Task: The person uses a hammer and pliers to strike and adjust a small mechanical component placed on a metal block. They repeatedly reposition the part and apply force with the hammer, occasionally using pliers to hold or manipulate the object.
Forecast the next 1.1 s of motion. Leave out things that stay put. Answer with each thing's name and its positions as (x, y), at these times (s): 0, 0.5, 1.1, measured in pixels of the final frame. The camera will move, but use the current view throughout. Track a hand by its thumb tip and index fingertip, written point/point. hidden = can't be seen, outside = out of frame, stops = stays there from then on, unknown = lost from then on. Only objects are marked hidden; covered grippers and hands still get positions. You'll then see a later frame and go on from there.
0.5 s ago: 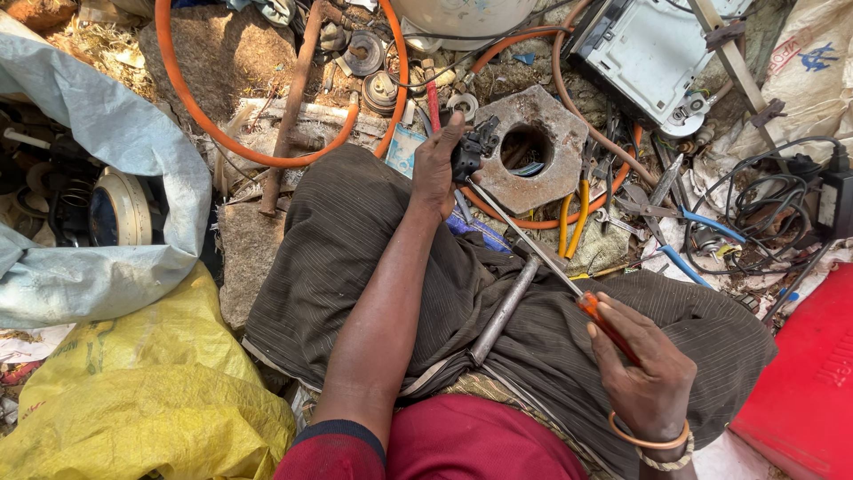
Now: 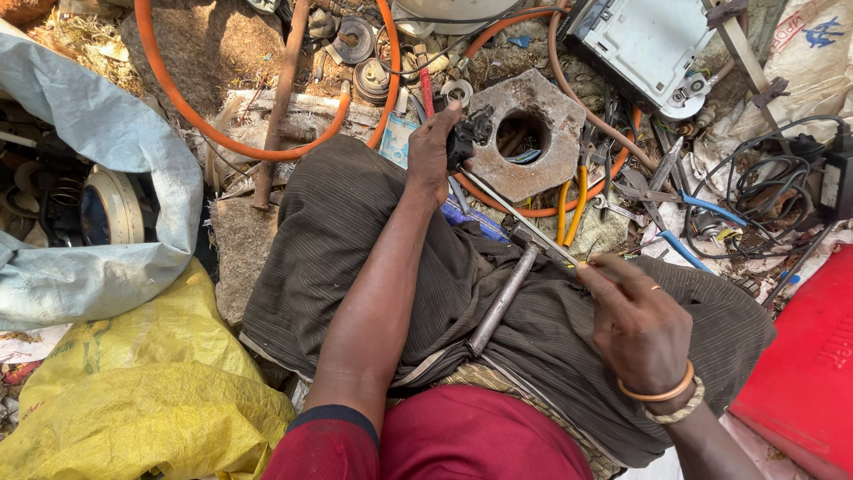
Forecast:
long screwdriver with orange-red handle: (554, 249) (569, 232) (597, 206)
right hand: (589, 297)/(593, 268) (610, 271)/(620, 251) (649, 230)/(679, 209)

